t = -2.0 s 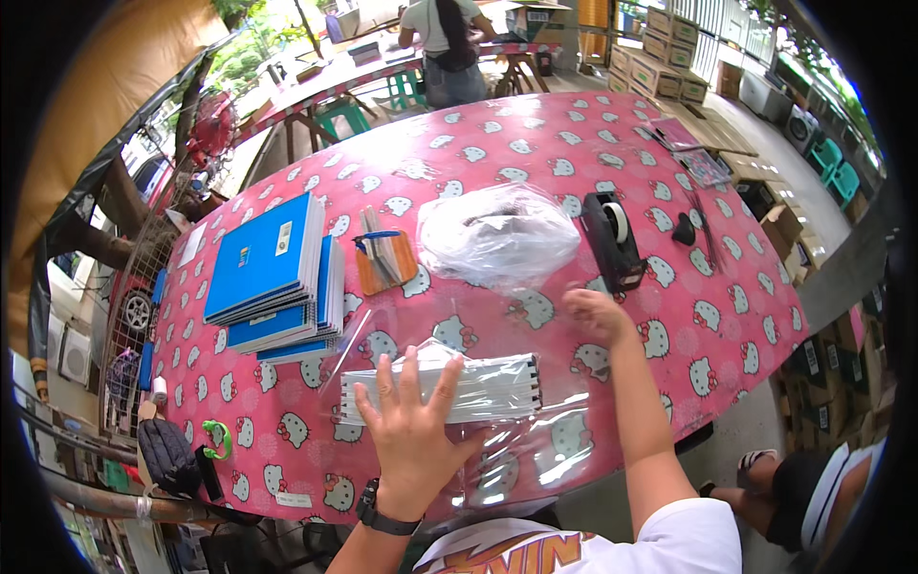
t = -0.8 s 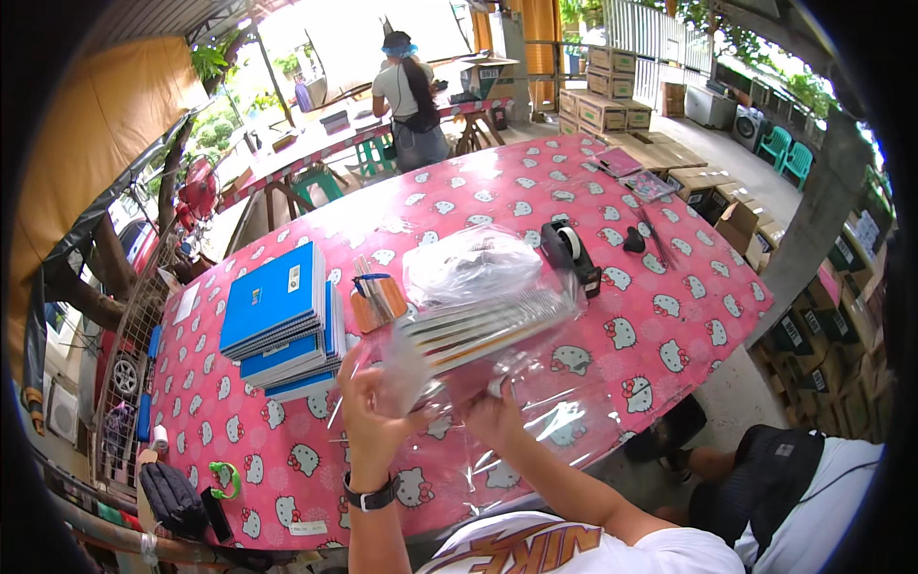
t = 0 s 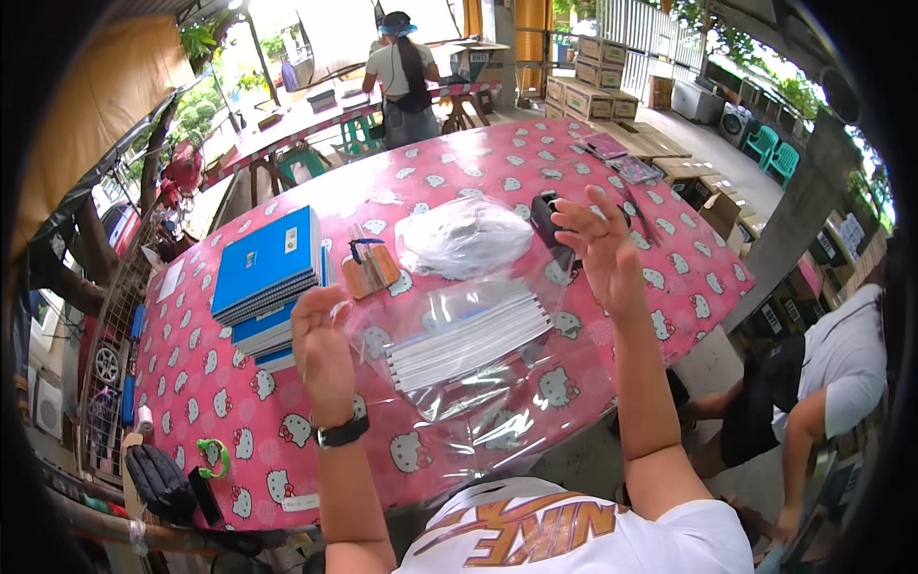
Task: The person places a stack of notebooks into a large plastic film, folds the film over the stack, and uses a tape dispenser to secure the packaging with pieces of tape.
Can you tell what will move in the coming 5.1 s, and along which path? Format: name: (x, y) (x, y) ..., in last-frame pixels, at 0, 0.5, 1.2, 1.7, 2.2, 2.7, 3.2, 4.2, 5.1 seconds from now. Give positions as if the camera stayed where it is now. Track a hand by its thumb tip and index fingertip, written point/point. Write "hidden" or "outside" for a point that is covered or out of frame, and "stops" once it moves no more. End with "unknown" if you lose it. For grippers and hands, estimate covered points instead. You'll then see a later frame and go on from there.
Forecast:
plastic-wrapped notebook stack with purple and blue covers: (468, 344) (464, 343) (463, 344) (466, 338) (491, 341) (496, 334) (461, 340) (462, 337) (465, 351)
left hand: (340, 330)/(338, 291) (426, 380)/(372, 333) (430, 418)/(442, 358) (432, 420)/(476, 345) (430, 427)/(477, 356) (431, 422)/(483, 351) (432, 408)/(477, 345) (418, 322)/(411, 297) (429, 354)/(435, 314)
right hand: (613, 252)/(589, 188) (528, 347)/(540, 288) (530, 384)/(492, 350) (539, 390)/(486, 356) (579, 231)/(583, 235) (572, 262)/(574, 270) (457, 336)/(484, 333) (480, 258)/(476, 252) (491, 332)/(472, 313)

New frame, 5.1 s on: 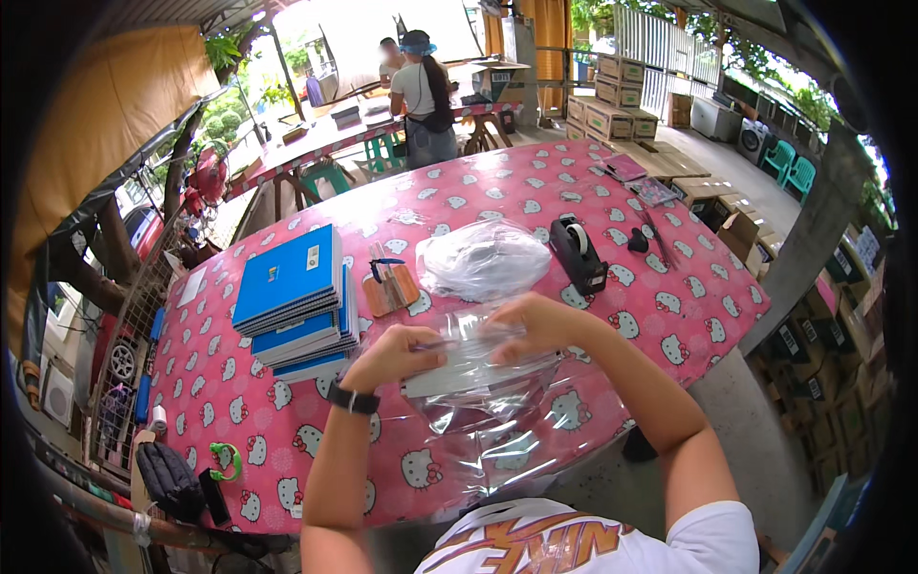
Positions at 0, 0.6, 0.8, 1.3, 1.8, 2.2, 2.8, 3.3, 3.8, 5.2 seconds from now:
plastic-wrapped notebook stack with purple and blue covers: (476, 376) (470, 363) (470, 362) (468, 368) (472, 371) (474, 365) (473, 343) (469, 362) stops
left hand: (442, 377)/(450, 338) (452, 393)/(463, 374) (453, 392)/(461, 376) (451, 393)/(458, 381) (456, 350)/(447, 342) (459, 335)/(449, 335) (454, 305)/(447, 304) (472, 436)/(473, 435) (476, 431)/(413, 395) (475, 428)/(415, 399)
right hand: (503, 358)/(486, 339) (520, 379)/(505, 366) (520, 394)/(507, 379) (522, 375)/(515, 365) (496, 341)/(501, 317) (470, 309)/(488, 318) (476, 299)/(484, 297) (501, 433)/(504, 424) (487, 414)/(501, 399) (491, 414)/(497, 408)

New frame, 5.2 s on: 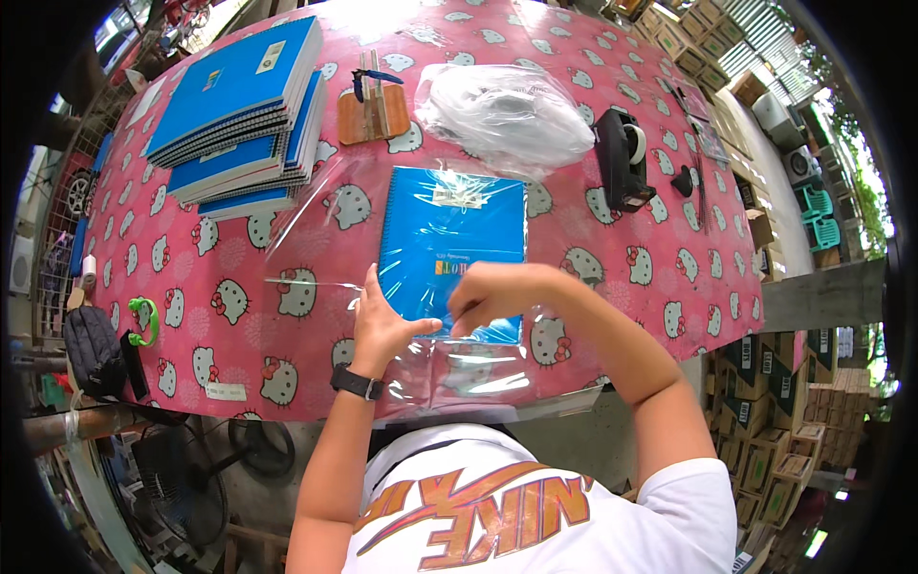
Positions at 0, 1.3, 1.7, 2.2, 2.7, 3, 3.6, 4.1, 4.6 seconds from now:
plastic-wrapped notebook stack with purple and blue covers: (453, 253) (667, 375) (709, 303) (706, 293) stops
stack of blue spiral notebooks: (234, 89) (234, 89) (234, 89) (234, 89) (252, 86) (256, 158) (430, 287) (428, 302) (426, 274)
clear plastic film sheet: (445, 284) (445, 284) (445, 284) (426, 280) (433, 272) stops
left hand: (436, 325)/(369, 266) (645, 380)/(675, 390) (505, 325)/(534, 291) (363, 330)/(337, 293) (305, 274)/(299, 252) (189, 205)/(218, 189) (350, 365)/(339, 315) (390, 358)/(373, 318) (385, 267)/(340, 263)
right hand: (464, 325)/(471, 314) (682, 422)/(672, 398) (706, 333)/(700, 330) (521, 292)/(537, 256) (304, 79)/(317, 91) (296, 233)/(330, 198) (473, 345)/(482, 285) (468, 350)/(476, 310) (459, 272)/(481, 265)

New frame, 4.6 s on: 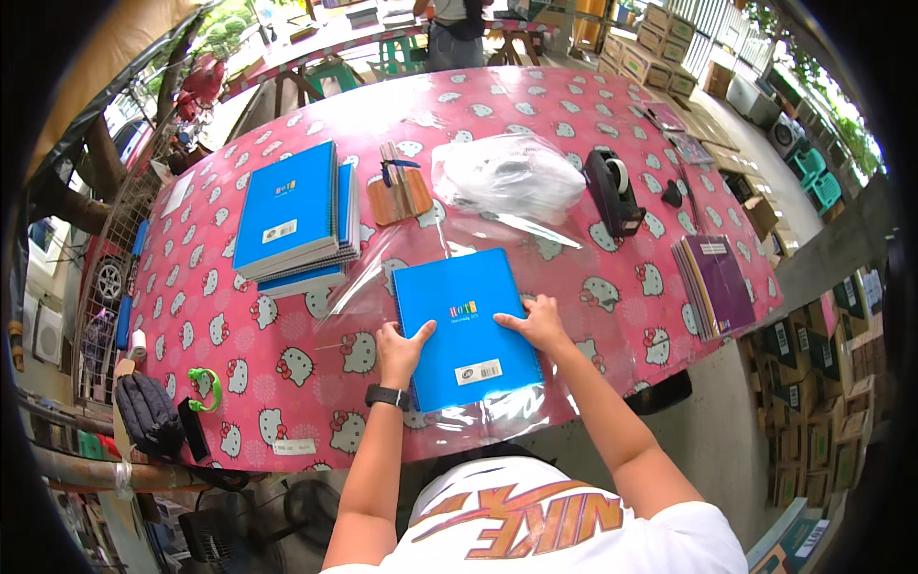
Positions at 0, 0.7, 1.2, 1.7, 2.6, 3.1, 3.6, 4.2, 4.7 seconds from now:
stack of blue spiral notebooks: (466, 327) (463, 331) (465, 308) (464, 308) (470, 308) (471, 306) (462, 304) (460, 308) (467, 307)
clear plastic film sheet: (473, 327) (473, 327) (473, 327) (485, 325) (490, 322) (490, 318) (462, 329) (467, 329) (475, 324)
left hand: (430, 324)/(390, 328) (431, 412)/(403, 370) (427, 388)/(398, 354) (424, 393)/(404, 362) (534, 264)/(497, 219) (412, 250)/(386, 239) (465, 344)/(440, 324) (480, 392)/(479, 396) (397, 307)/(392, 299)
right hand: (494, 317)/(511, 311) (530, 388)/(534, 358) (530, 369)/(535, 338) (599, 344)/(605, 341) (519, 376)/(523, 363) (472, 386)/(465, 373) (484, 379)/(484, 362) (481, 361)/(479, 339) (525, 286)/(526, 269)

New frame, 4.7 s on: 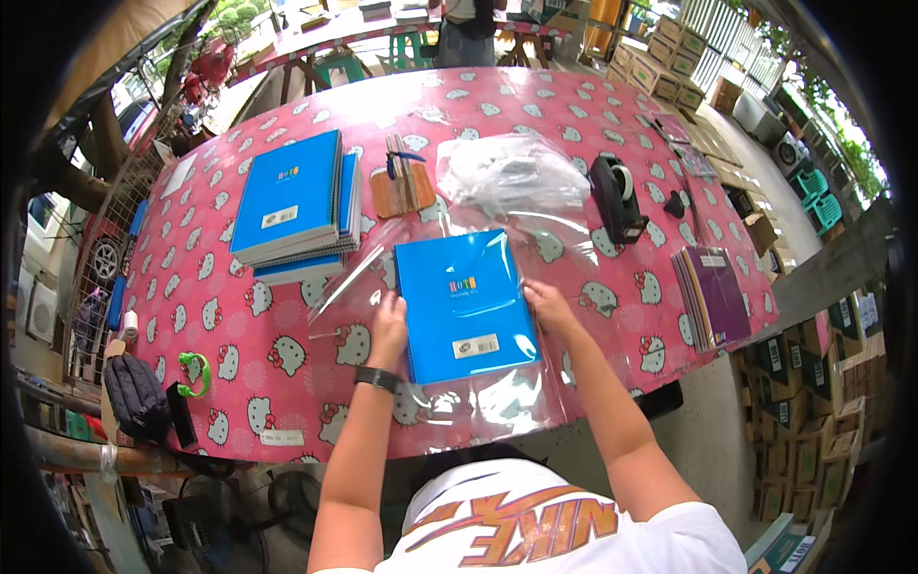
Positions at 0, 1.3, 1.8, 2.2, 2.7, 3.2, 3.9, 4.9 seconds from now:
stack of blue spiral notebooks: (465, 304) (483, 308) stops
clear plastic film sheet: (468, 326) (468, 326) (468, 326) (459, 322) (471, 318) (490, 322) (497, 320) (480, 317)
left hand: (394, 301)/(389, 293) (422, 309)/(421, 299) (360, 317)/(338, 309) (336, 321)/(322, 316) (324, 320)/(319, 322) (477, 269)/(477, 277) (508, 303)/(483, 285) (522, 332)/(480, 300)
right hand: (523, 287)/(525, 270) (492, 310)/(512, 277) (491, 307)/(515, 275) unknown

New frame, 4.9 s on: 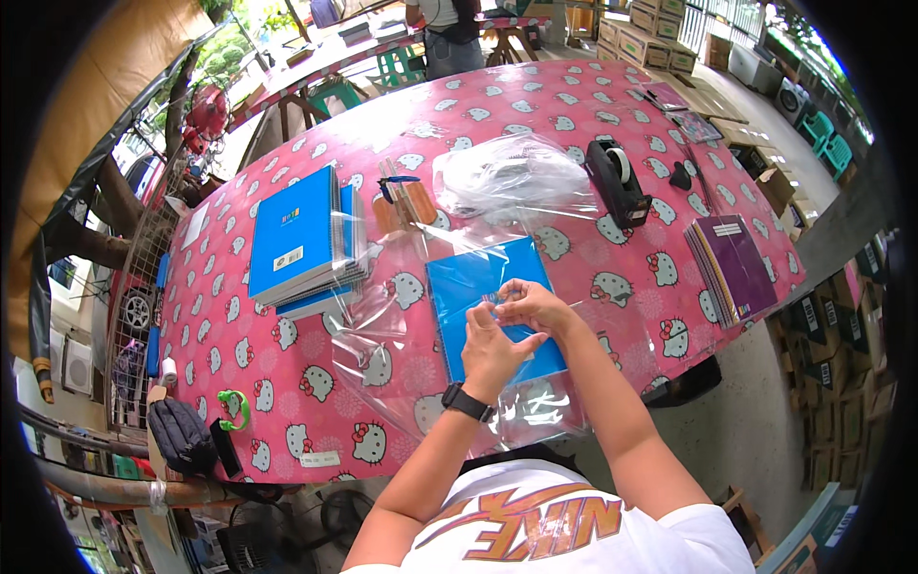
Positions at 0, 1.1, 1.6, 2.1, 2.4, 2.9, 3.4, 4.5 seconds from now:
clear plastic film sheet: (485, 327) (492, 323) (495, 323) (496, 323) (497, 323) (499, 331) (513, 322) (504, 328)
left hand: (535, 334)/(489, 308) (446, 348)/(440, 315) (465, 348)/(451, 307) (496, 345)/(488, 301) (513, 337)/(502, 287) unknown
right hand: (498, 307)/(498, 294) (503, 302)/(500, 306) (517, 370)/(504, 292) (504, 370)/(491, 285) (505, 397)/(492, 359) (527, 409)/(536, 403) (649, 212)/(650, 214) (503, 302)/(526, 306)

